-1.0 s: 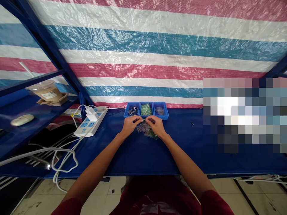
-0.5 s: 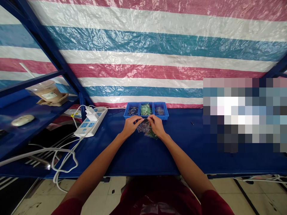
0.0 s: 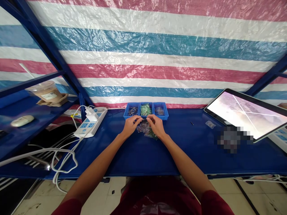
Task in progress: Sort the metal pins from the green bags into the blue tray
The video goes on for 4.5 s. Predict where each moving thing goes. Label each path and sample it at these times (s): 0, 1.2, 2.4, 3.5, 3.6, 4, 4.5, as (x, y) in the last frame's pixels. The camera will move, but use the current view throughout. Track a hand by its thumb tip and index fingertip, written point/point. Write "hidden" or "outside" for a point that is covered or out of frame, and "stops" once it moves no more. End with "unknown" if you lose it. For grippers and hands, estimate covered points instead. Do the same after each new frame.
left hand: (142, 118)/(142, 120) (143, 119)/(143, 118) (141, 117)/(142, 113) (141, 118)/(141, 118) (141, 117)/(142, 118) (141, 118)/(143, 117) (138, 115)/(139, 114)

